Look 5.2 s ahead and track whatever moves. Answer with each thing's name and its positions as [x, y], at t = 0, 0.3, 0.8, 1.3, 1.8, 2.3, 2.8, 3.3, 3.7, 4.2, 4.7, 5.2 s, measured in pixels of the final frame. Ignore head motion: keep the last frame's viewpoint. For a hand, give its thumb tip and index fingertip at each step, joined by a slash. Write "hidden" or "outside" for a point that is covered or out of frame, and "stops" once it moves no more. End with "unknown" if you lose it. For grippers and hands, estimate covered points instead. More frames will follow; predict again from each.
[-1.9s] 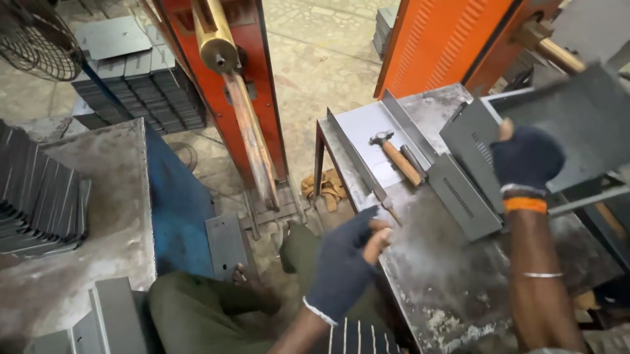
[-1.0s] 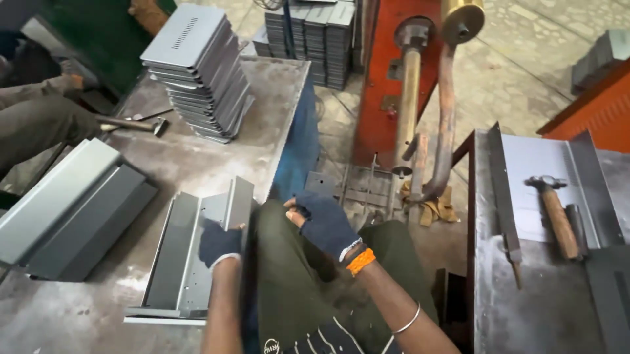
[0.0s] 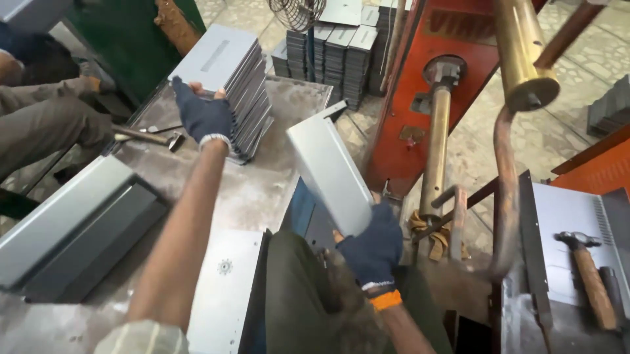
grey folded metal chassis: [330, 172] [338, 167] [349, 147] [350, 155] [604, 201] outside [535, 231] [522, 237] [512, 235] [547, 198] [557, 193] [550, 201]
small grey vented metal panel: [215, 57] [216, 47] [225, 22] [250, 183] [310, 233] [359, 240] [377, 278] [393, 263] [406, 241] [426, 208] [429, 197] [429, 205]
left hand: [216, 87]/[204, 87] [226, 70]/[166, 50] [216, 26]/[185, 7] [261, 217]/[274, 202] [308, 249]/[325, 241] [364, 261]/[383, 264] [370, 259]/[391, 268] [380, 229]/[407, 233] [387, 247]/[411, 239] [457, 301]/[405, 203] [460, 287]/[418, 190] [456, 295]/[416, 202]
right hand: [337, 234]/[373, 195] [344, 219]/[381, 181] [347, 209]/[392, 176] [343, 227]/[400, 198] [459, 294]/[541, 258] [594, 338]/[587, 302] [508, 315]/[498, 294] [482, 323]/[483, 304] [489, 318]/[483, 299] [505, 266]/[508, 243] [515, 258]/[502, 242] [516, 269]/[506, 250]

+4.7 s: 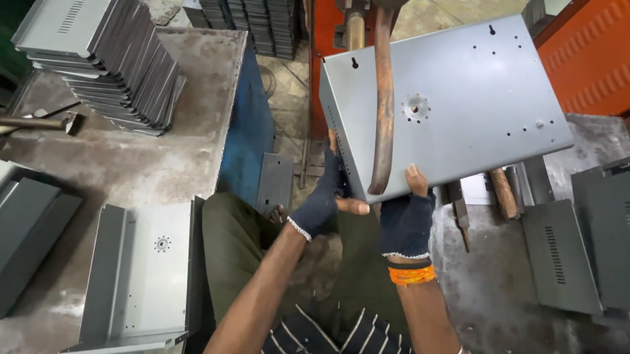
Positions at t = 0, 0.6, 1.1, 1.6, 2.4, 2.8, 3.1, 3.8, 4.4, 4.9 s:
grey folded metal chassis: [443, 106] [439, 115] [431, 146] [436, 125] [445, 111] [446, 113] [418, 113] [357, 102] [372, 104] [401, 202]
small grey vented metal panel: [335, 133] [338, 141] [378, 222] [403, 214] [421, 204] hidden hidden hidden [338, 190] [374, 232]
left hand: [369, 212]/[327, 128] [368, 220]/[329, 141] [311, 162]/[330, 136] [331, 176]/[351, 152] [355, 179]/[362, 158] [360, 199]/[352, 165] [335, 190]/[322, 157] [275, 178]/[274, 171] [284, 166]/[287, 163] [348, 156]/[336, 138]
right hand: [415, 175]/[406, 163] [416, 185]/[410, 170] [465, 208]/[454, 186] [489, 183]/[480, 158] [507, 162]/[485, 141] [488, 164]/[470, 151] [471, 164]/[460, 147] [407, 156]/[393, 144] [412, 173]/[409, 165] [410, 155]/[420, 147]

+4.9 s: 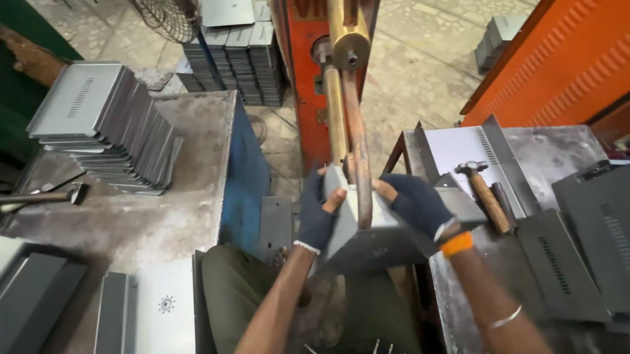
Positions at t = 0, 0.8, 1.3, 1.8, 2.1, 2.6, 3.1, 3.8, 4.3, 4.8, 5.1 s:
grey folded metal chassis: [389, 221] [450, 183] [441, 172] [438, 182] [422, 259] [277, 217] [268, 183] [269, 180] [276, 179] [314, 264] [572, 333]
small grey vented metal panel: [369, 254] [342, 208] [340, 205] [342, 222] [333, 264] [375, 225] [376, 204] [378, 202] [379, 200] [428, 269] [422, 235]
left hand: [333, 186]/[321, 171] [354, 234]/[342, 183] [347, 203]/[336, 170] [295, 198]/[335, 183] [260, 236]/[289, 218] [334, 189]/[306, 207] [322, 163]/[301, 180] [319, 168]/[307, 170] [326, 171]/[315, 172] [370, 240]/[356, 248] outside
right hand: [388, 177]/[397, 168] [384, 174]/[404, 188] [383, 171]/[396, 171] [380, 179]/[395, 183] [410, 221]/[423, 243] [388, 236]/[388, 200] [359, 226]/[370, 185] [369, 217]/[374, 182] [381, 206]/[380, 182] [426, 225]/[417, 212] [492, 254]/[485, 243]

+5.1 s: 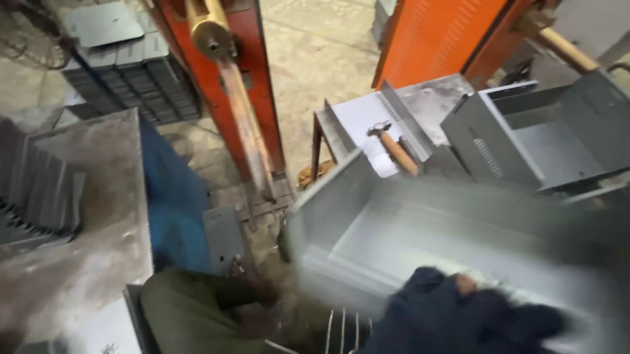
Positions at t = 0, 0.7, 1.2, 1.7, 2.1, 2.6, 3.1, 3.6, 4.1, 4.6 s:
grey folded metal chassis: [453, 246] [542, 110] hidden hidden hidden hidden hidden hidden hidden hidden
small grey vented metal panel: [330, 202] [519, 130] hidden hidden hidden hidden hidden hidden hidden hidden
grey folded metal chassis: [103, 332] [103, 332] outside [83, 297] [70, 236] [107, 233] outside hidden [113, 250] [255, 194]
small grey vented metal panel: outside outside outside outside outside [56, 224] [141, 330] [220, 258] [238, 247] [247, 241]
left hand: [435, 262]/[417, 271] [350, 234]/[352, 232] [158, 340]/[133, 350] [96, 274]/[74, 242] outside [58, 261]/[63, 268] [131, 329]/[178, 294] [220, 255]/[244, 235] [230, 244]/[255, 235] [226, 230]/[256, 225]
right hand: [396, 203]/[391, 196] [381, 225]/[384, 220] [189, 327]/[200, 314] [181, 294]/[158, 256] [211, 258]/[227, 222] [217, 266]/[245, 228] [175, 279]/[217, 215] [306, 216]/[315, 179] [324, 224]/[321, 200] [335, 243]/[329, 234]

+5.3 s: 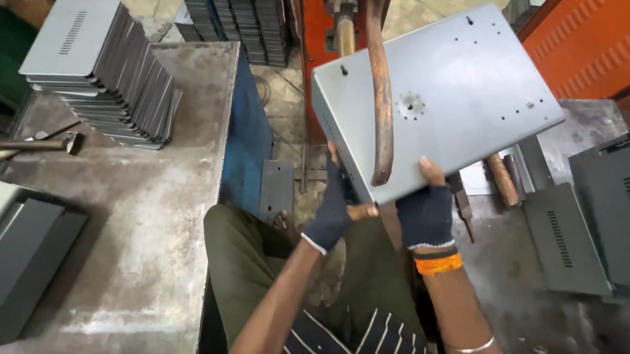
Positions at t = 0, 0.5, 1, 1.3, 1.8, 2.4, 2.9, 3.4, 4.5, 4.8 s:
grey folded metal chassis: [433, 103] [434, 98] [438, 100] [442, 99] [428, 134] [378, 99] [365, 78] [379, 88] [452, 111] [453, 105]
small grey vented metal panel: [335, 138] [336, 129] [338, 135] [340, 146] [401, 210] [340, 171] [321, 156] [329, 167] [396, 188] [419, 195]
left hand: [382, 220]/[323, 149] [377, 202]/[330, 137] [374, 202]/[333, 136] [371, 199]/[332, 139] [328, 164]/[339, 140] [276, 129]/[291, 122] [251, 122]/[272, 98] [264, 132]/[278, 117] [348, 170]/[360, 147] [349, 169]/[360, 149]
right hand: [423, 169]/[413, 152] [427, 162]/[418, 152] [411, 167]/[415, 149] [435, 165]/[425, 156] [480, 179]/[468, 169] [429, 142]/[416, 127] [410, 130]/[396, 122] [434, 150]/[422, 146] [504, 167]/[490, 150] [505, 157]/[488, 135]

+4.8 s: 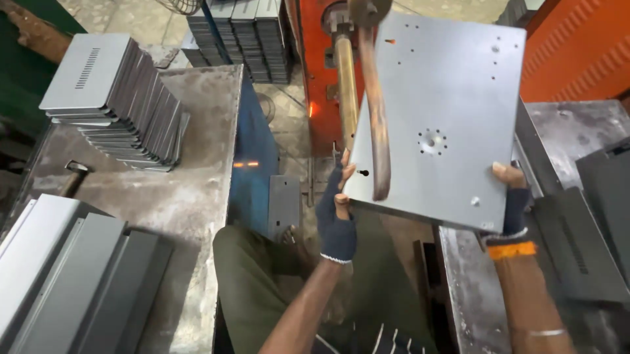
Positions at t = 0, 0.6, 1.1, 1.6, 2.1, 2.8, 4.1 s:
grey folded metal chassis: [438, 123] [435, 114] [420, 124] [379, 121] [336, 110] [399, 182] [476, 175]
small grey vented metal panel: [408, 216] hidden hidden hidden hidden [336, 219] [357, 196]
left hand: [337, 193]/[349, 171] [380, 211]/[360, 173] [348, 208]/[327, 174] [307, 200]/[301, 182] [272, 195]/[274, 196] [329, 194]/[302, 187] [367, 221]/[357, 169]
right hand: [495, 171]/[478, 148] [504, 144]/[479, 137] [475, 161]/[454, 147] [442, 158]/[423, 148] [397, 154]/[383, 150] [433, 202]/[457, 183] [412, 173]/[428, 175]

